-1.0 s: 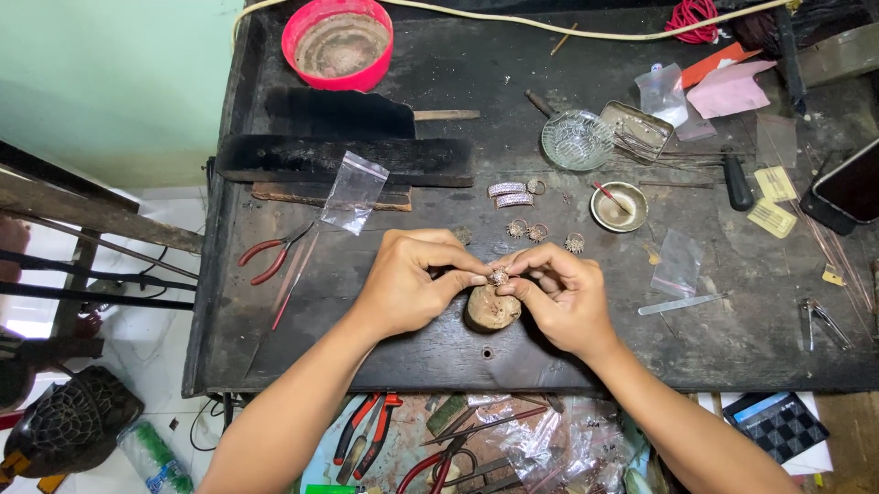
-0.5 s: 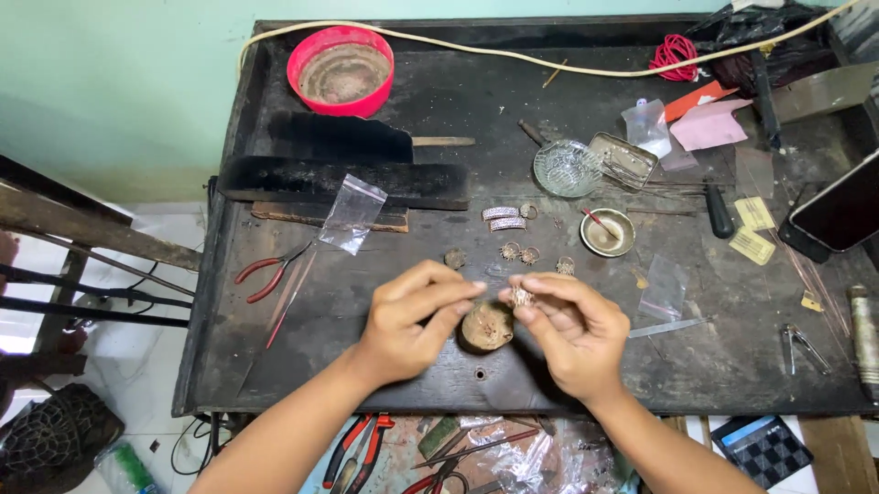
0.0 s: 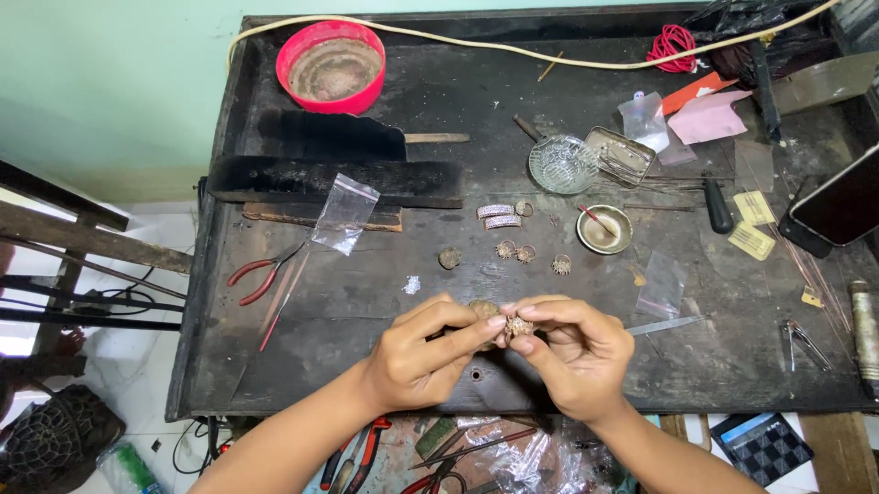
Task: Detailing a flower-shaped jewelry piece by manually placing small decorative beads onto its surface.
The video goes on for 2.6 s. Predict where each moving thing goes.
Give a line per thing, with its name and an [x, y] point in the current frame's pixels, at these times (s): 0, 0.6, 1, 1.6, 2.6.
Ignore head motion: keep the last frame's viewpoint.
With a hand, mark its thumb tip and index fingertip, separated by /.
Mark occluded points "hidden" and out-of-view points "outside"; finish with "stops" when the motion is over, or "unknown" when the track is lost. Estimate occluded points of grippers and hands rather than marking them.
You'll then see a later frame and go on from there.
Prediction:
flower-shaped jewelry piece: [518, 327] [511, 332] [510, 320] [510, 308] [496, 292]
left hand: [477, 335]/[496, 323] [470, 341]/[498, 332] [439, 304]/[453, 278] [445, 302]/[462, 278] [452, 351]/[473, 339]
right hand: [517, 338]/[525, 317] [518, 344]/[517, 323] [509, 340]/[523, 311] [507, 327]/[523, 293] [496, 311]/[504, 281]

